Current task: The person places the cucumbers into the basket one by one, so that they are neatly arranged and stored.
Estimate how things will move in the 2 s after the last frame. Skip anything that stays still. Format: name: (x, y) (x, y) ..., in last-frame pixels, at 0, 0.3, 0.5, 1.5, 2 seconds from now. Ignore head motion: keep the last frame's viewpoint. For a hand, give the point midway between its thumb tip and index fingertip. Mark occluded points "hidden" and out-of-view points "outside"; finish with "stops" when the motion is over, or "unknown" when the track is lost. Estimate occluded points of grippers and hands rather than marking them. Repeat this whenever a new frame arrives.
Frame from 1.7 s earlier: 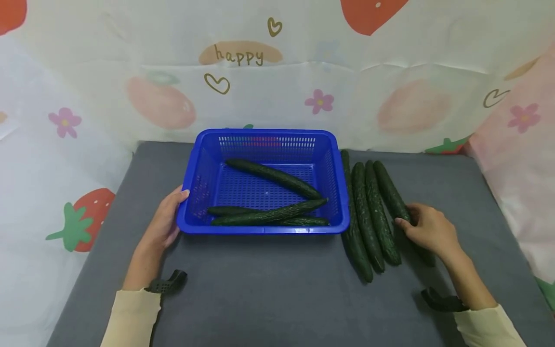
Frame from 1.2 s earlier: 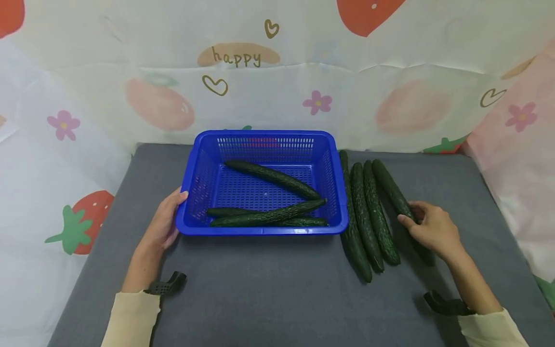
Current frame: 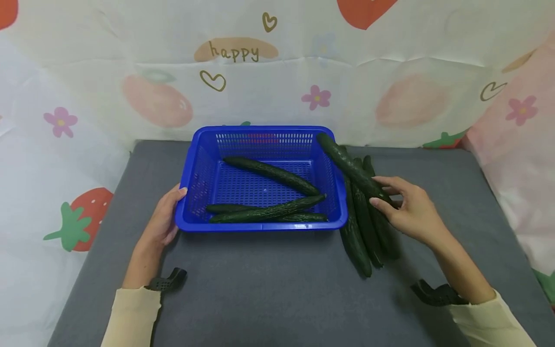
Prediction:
dark green cucumber: (360, 177) (339, 171) (328, 167) (272, 163) (265, 201)
right hand: (361, 189) (345, 183) (336, 179) (287, 163) (295, 165)

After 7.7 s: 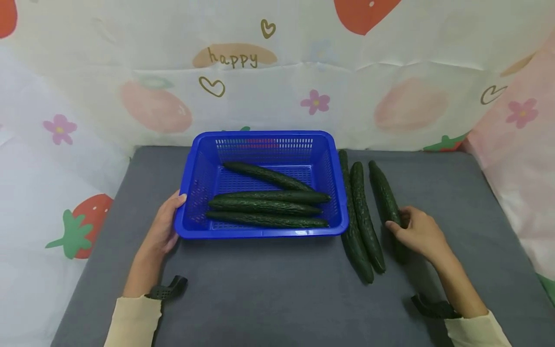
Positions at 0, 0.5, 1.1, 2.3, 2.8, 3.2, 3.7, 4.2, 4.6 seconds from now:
dark green cucumber: (390, 211) (390, 203) (385, 189) (326, 155) (295, 151) (266, 147) (269, 184) stops
right hand: (380, 214) (380, 209) (378, 200) (336, 174) (310, 169) (287, 159) (297, 161) (312, 167) (328, 173)

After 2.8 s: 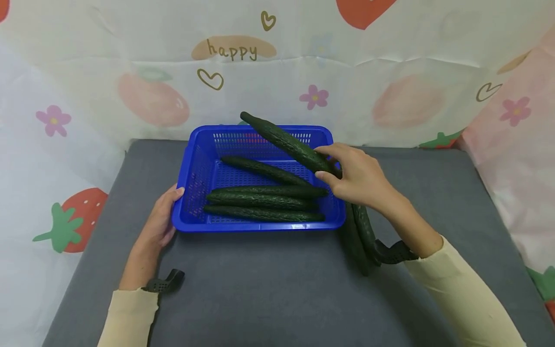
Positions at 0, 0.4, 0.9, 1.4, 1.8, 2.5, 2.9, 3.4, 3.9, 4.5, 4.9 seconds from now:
dark green cucumber: (293, 147) (264, 142) (267, 179) stops
right hand: (309, 164) (285, 154) (296, 156) (311, 162) (326, 168) (348, 181) (352, 190) (351, 197) (351, 204) (355, 204) (357, 205)

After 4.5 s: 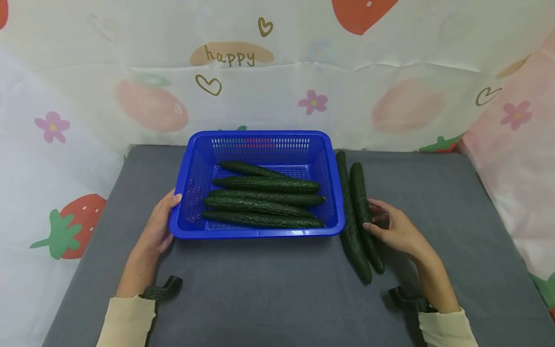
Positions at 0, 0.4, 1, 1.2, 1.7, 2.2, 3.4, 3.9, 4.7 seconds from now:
dark green cucumber: (363, 218) (365, 218) (365, 217) (365, 217) (367, 218) (368, 217) (373, 217) (376, 218) (377, 203)
right hand: (355, 209) (356, 209) (354, 211) (355, 212) (357, 212) (358, 210) (362, 211) (364, 213) (367, 203)

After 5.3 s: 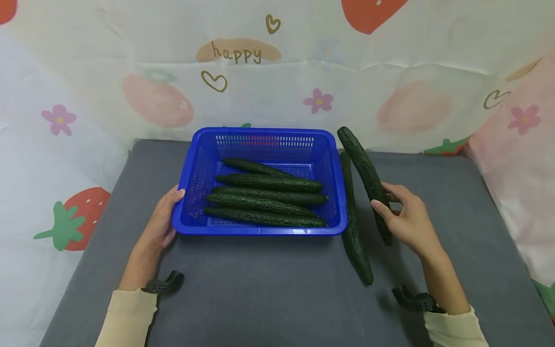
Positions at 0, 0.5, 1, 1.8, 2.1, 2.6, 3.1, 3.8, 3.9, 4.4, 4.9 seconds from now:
dark green cucumber: (373, 184) (365, 176) (334, 157) (281, 145) (268, 145) (251, 141) (265, 166) stops
right hand: (365, 191) (359, 184) (340, 171) (299, 154) (286, 151) (273, 146) (288, 139) (313, 152) (315, 154) (324, 159) (334, 163)

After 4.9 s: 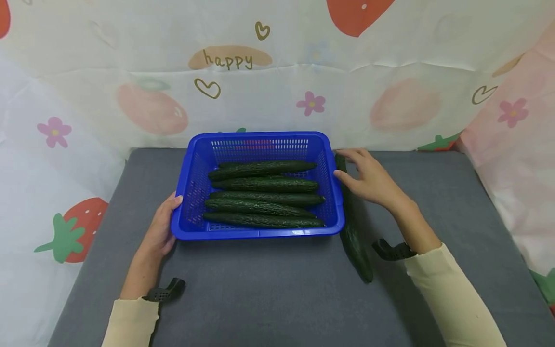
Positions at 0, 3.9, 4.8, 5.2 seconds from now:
right hand: (328, 163) (342, 200) stops

